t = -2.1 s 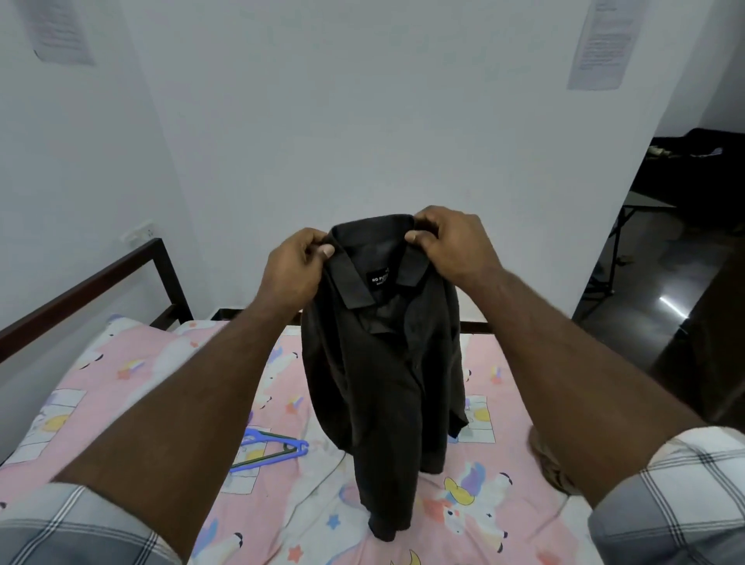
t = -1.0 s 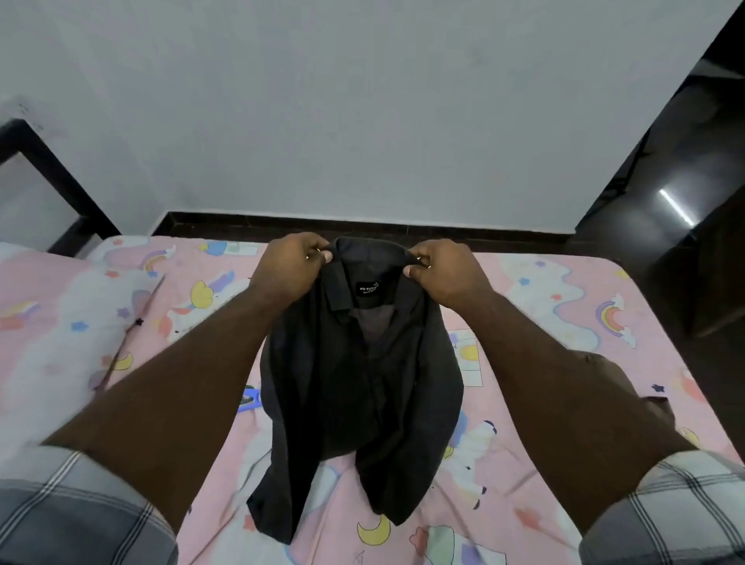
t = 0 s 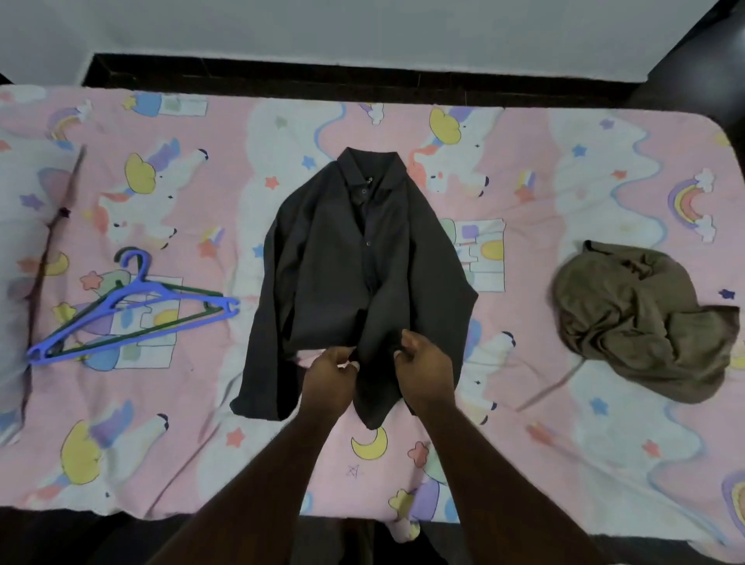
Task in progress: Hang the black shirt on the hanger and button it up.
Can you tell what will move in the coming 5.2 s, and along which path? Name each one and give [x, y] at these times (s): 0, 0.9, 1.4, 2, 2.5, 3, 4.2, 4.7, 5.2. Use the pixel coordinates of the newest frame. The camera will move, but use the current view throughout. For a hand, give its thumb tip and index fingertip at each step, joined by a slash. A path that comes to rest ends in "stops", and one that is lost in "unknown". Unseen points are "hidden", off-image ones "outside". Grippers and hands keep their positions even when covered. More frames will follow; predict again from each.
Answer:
black button-up shirt: [359, 280] [366, 285] [363, 289] [368, 299] [394, 292] [389, 295] [355, 319] [358, 310] [358, 310]
left hand: [353, 364]/[348, 355] [374, 413]/[363, 406] [383, 419]/[384, 415] [407, 424]/[417, 430] [361, 421]/[360, 420] [342, 388]/[325, 373] [261, 422]/[237, 410] [258, 375]/[239, 359] [202, 341]/[187, 329]
right hand: [402, 349]/[406, 335] [410, 376]/[404, 395] [522, 364]/[518, 358] [426, 413]/[416, 409] [486, 441]/[504, 433] [386, 415]/[384, 408] [341, 428]/[349, 415] [315, 384]/[322, 369] [227, 321]/[236, 310]

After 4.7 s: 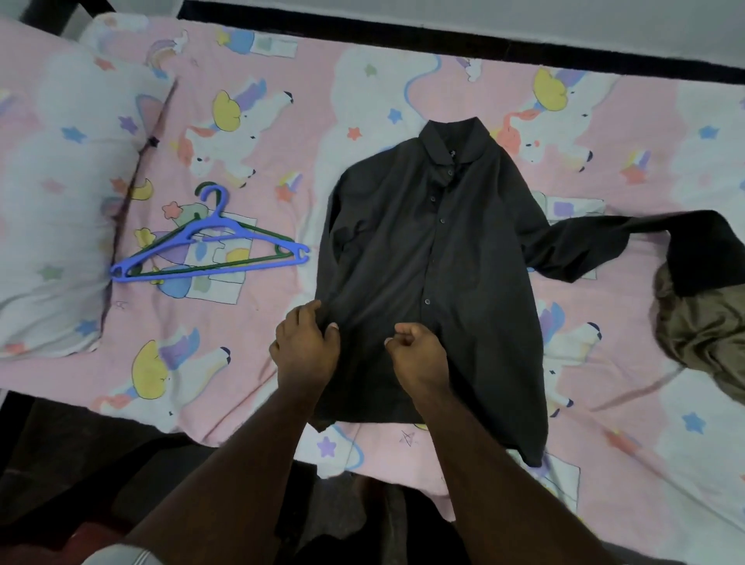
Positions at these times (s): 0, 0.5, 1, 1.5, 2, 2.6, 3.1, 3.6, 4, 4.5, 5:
black button-up shirt: [433, 280] [433, 280] [433, 280] [433, 280] [433, 280] [433, 280] [433, 259] [441, 237] [437, 250] [435, 258] [439, 251]
blue plastic hanger: [213, 238] [213, 238] [212, 238] [269, 186] [385, 196] [362, 172] [353, 165] [433, 170] [426, 187] [445, 175] [450, 170]
left hand: [331, 321]/[313, 302] [276, 281]/[261, 268] [250, 267]/[254, 257] [266, 195]/[265, 190] [361, 175]/[359, 174] [340, 145]/[338, 143] [329, 138]/[329, 135] [442, 153]/[445, 151] [389, 179]/[389, 174] [412, 168]/[416, 168] [394, 166]/[410, 169]
right hand: [388, 340]/[395, 327] [304, 264]/[312, 255] [301, 248]/[298, 252] [376, 214]/[369, 204] [499, 222]/[497, 213] [479, 146]/[481, 157] [488, 147]/[493, 157] [460, 122]/[466, 139] [451, 168]/[448, 167] [428, 196]/[425, 191] [445, 189]/[438, 184]

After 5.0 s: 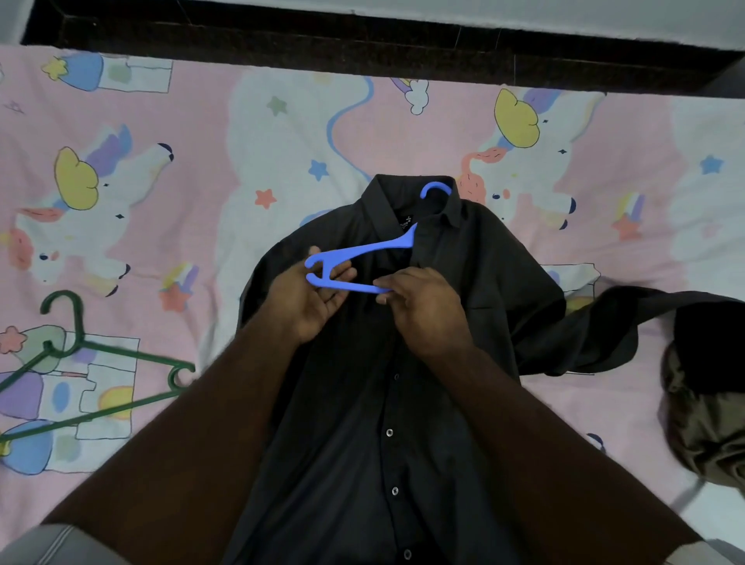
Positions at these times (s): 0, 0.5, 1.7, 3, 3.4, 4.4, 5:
black button-up shirt: [390, 390] [396, 387] [381, 386] [371, 356] [374, 364] [371, 371] [387, 369]
blue plastic hanger: [396, 245] [401, 249] [361, 265] [353, 250] [364, 245] [433, 192] [426, 245]
left hand: [317, 257]/[340, 258] [389, 281]/[378, 273] [299, 254]/[305, 248] [276, 242]/[292, 239] [282, 253]/[294, 249] [277, 208]/[291, 197] [386, 300]/[383, 279]
right hand: [389, 294]/[379, 283] [393, 303]/[384, 289] [379, 244]/[369, 239] [380, 234]/[374, 235] [390, 232]/[388, 235] [386, 240]/[386, 249] [469, 273]/[476, 254]

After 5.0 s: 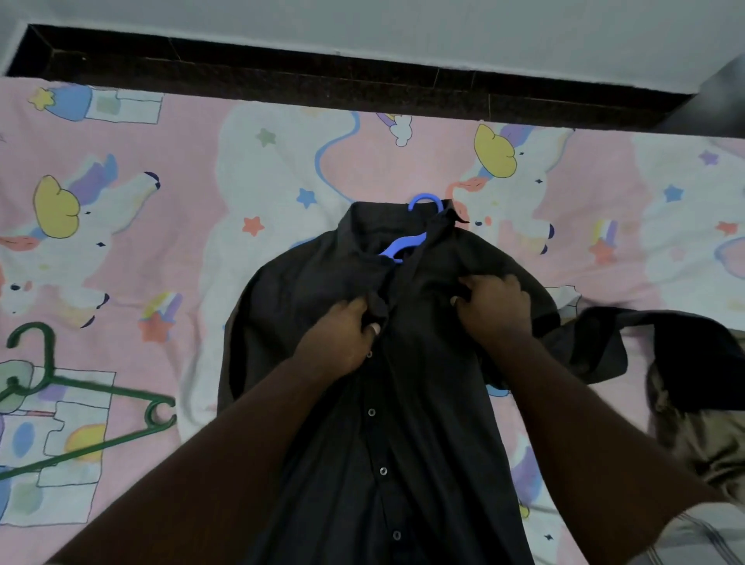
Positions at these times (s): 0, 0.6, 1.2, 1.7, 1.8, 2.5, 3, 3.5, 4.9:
black button-up shirt: [378, 396] [388, 413] [391, 439] [389, 436] [390, 433] [395, 432] [396, 435] [393, 437] [387, 427]
left hand: [375, 326]/[372, 304] [366, 370]/[364, 358] [382, 358]/[387, 344] [381, 370]/[390, 347] [379, 356]/[383, 341] [402, 338]/[408, 325] [405, 340]/[407, 336] [408, 335]/[411, 338] [394, 316]/[397, 305]
right hand: [456, 296]/[462, 278] [436, 397]/[430, 384] [418, 349]/[421, 343] [423, 356]/[421, 339] [423, 352]/[422, 333] [425, 344]/[428, 345] [416, 343]/[417, 341] [409, 343]/[411, 349] [420, 294]/[426, 304]

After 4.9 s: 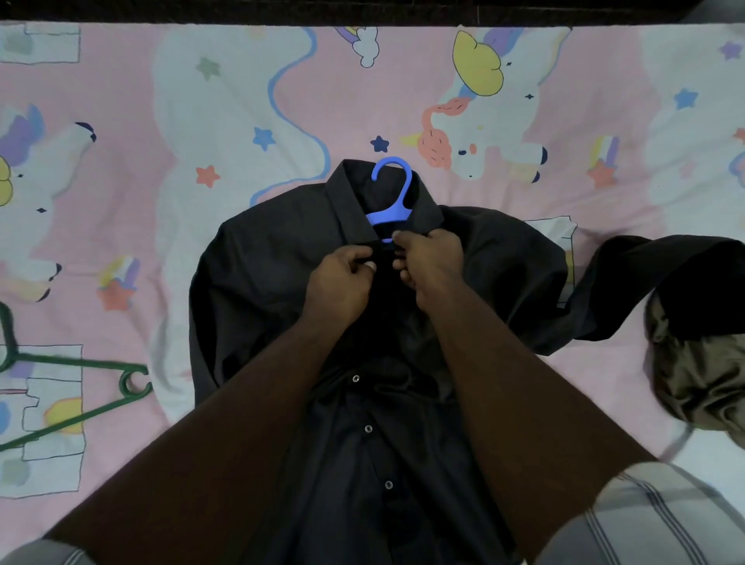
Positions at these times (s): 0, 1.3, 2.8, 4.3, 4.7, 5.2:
black button-up shirt: [370, 379] [370, 376] [370, 364] outside hidden hidden
left hand: [371, 263]/[374, 251] [375, 250]/[380, 253] [337, 213]/[336, 215] [215, 146]/[210, 175] unknown
right hand: [397, 237]/[404, 247] [387, 254]/[381, 257] [410, 164]/[409, 161] unknown

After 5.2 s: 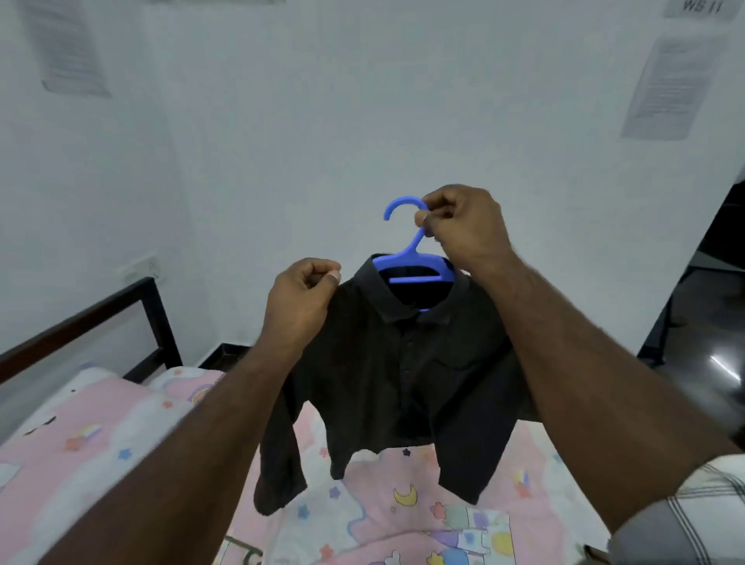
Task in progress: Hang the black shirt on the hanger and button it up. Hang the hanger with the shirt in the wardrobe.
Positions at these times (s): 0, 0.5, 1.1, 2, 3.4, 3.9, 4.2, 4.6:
black button-up shirt: [396, 373] [412, 404] [346, 422] [53, 507] outside hidden hidden hidden
blue plastic hanger: [411, 259] [425, 252] [307, 210] outside hidden hidden hidden hidden
left hand: [333, 274]/[340, 270] [326, 278]/[335, 275] [212, 269]/[217, 266] outside unknown
right hand: [421, 215]/[422, 211] [445, 198]/[444, 184] [475, 262]/[465, 246] [270, 273]/[285, 249] [68, 255]/[63, 208] unknown

